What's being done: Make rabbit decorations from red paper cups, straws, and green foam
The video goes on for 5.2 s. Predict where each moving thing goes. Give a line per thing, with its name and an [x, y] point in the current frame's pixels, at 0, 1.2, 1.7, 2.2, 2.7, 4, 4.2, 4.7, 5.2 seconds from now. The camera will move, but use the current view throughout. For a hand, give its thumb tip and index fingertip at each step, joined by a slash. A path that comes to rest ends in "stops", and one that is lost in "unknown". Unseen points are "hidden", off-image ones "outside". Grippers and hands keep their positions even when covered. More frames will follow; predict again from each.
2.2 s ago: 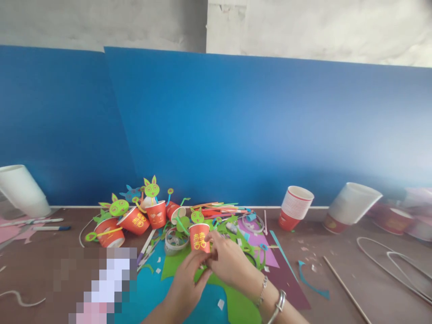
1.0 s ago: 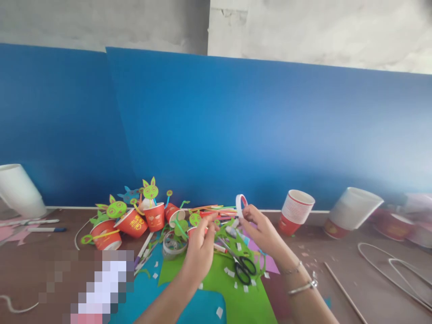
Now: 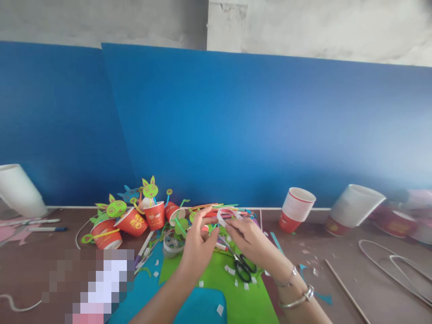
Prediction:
white double-sided tape roll: [227, 217] [242, 218] [249, 225] [260, 236] stops
left hand: [220, 228]/[215, 213] [205, 215]/[206, 220] [208, 218]/[213, 224] [208, 215]/[214, 227] [202, 209]/[216, 219] [219, 230]/[218, 238] [216, 228]/[218, 237] [217, 233]/[221, 239] [215, 229]/[216, 235]
right hand: [227, 225]/[228, 239] [238, 221]/[241, 235] [228, 221]/[226, 227] [221, 230]/[216, 234] [212, 241]/[213, 250] [224, 229]/[226, 237] stops

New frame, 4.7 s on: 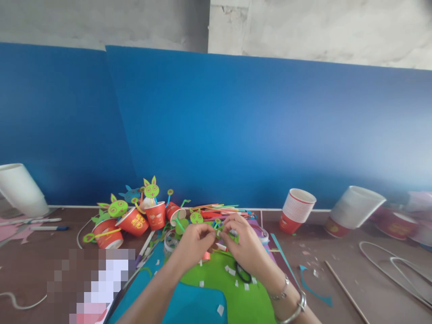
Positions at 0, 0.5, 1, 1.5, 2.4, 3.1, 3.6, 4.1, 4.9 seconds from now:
right hand: [223, 233]/[225, 239] [226, 230]/[226, 237] [225, 230]/[226, 237] [224, 231]/[226, 237] [222, 228]/[225, 236] [222, 225]/[222, 235] [225, 224]/[221, 226] [222, 227]/[217, 233] [223, 229]/[218, 232]

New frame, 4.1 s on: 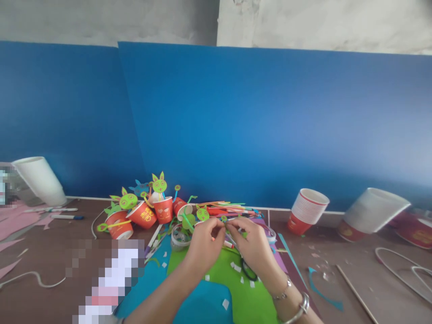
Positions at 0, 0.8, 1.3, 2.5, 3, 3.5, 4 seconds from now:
red paper cup with green foam rabbit and straw arms: [206, 236] [206, 236] [206, 236] [208, 243] [209, 240] [216, 245] [219, 248]
left hand: [224, 229]/[226, 235] [225, 229]/[226, 234] [218, 227]/[222, 230] [216, 222]/[215, 223] [192, 215]/[188, 217] [209, 219]/[208, 211] [212, 223]/[207, 219]
right hand: [228, 224]/[224, 229] [230, 226]/[225, 229] [239, 224]/[239, 229] [233, 222]/[231, 224] [231, 217]/[230, 218] [213, 217]/[212, 218] [208, 216]/[207, 216]

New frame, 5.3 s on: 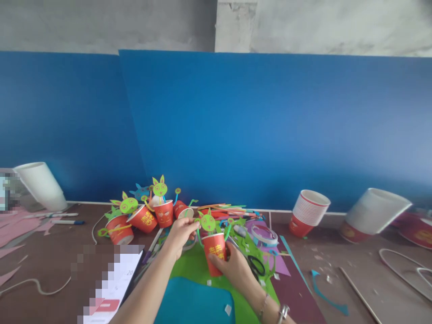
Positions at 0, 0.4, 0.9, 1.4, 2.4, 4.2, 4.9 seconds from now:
red paper cup with green foam rabbit and straw arms: [215, 252] [222, 246] [221, 247] [223, 245] [219, 243] [223, 271] [224, 258]
left hand: [203, 223]/[200, 225] [205, 221]/[204, 224] [205, 221]/[204, 227] [205, 221]/[204, 224] [220, 234]/[220, 227] [216, 241]/[212, 256] [212, 224]/[222, 224]
right hand: [212, 253]/[219, 255] [215, 253]/[226, 250] [215, 255]/[225, 249] [216, 253]/[225, 249] [242, 229]/[238, 231] [236, 240]/[246, 257] [241, 229]/[239, 241]

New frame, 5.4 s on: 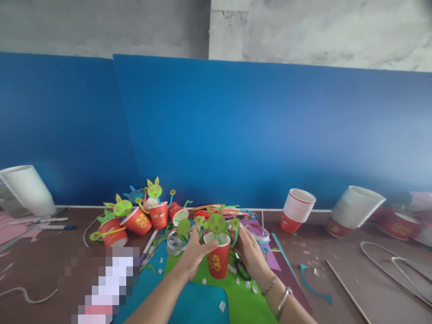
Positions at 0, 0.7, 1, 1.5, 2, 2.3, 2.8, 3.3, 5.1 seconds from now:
red paper cup with green foam rabbit and straw arms: [218, 256] [207, 239] [208, 236] [208, 231] [208, 230] [213, 234] [214, 234] [214, 233] [167, 218]
left hand: [216, 239]/[204, 215] [196, 220]/[190, 210] [205, 229]/[201, 216] [216, 235]/[211, 225] [215, 234]/[209, 223] [223, 241]/[216, 228] [222, 240]/[215, 226] [222, 240]/[216, 226] [172, 218]/[160, 218]

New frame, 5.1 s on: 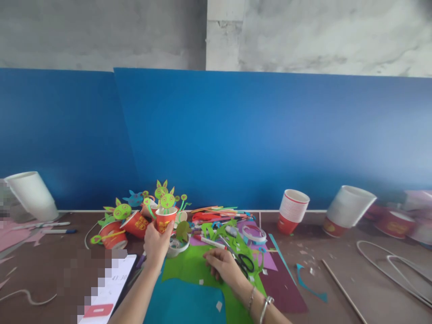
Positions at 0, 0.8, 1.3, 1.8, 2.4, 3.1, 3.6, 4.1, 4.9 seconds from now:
undecorated red paper cup: hidden hidden hidden hidden [297, 172] [200, 247] [203, 248] [202, 248] [200, 244]
black-handled scissors: [241, 259] [241, 259] [241, 259] [241, 259] [241, 259] [238, 262] [237, 259] [230, 254] [224, 278]
left hand: [170, 220]/[159, 221] [171, 223]/[152, 221] [195, 246]/[207, 240] [208, 258]/[219, 254] [208, 251]/[212, 237] [204, 247]/[199, 231] [207, 250]/[195, 224] [205, 248]/[193, 223] [201, 246]/[195, 234]
right hand: [203, 254]/[205, 260] [204, 257]/[204, 261] [220, 234]/[218, 246] unknown

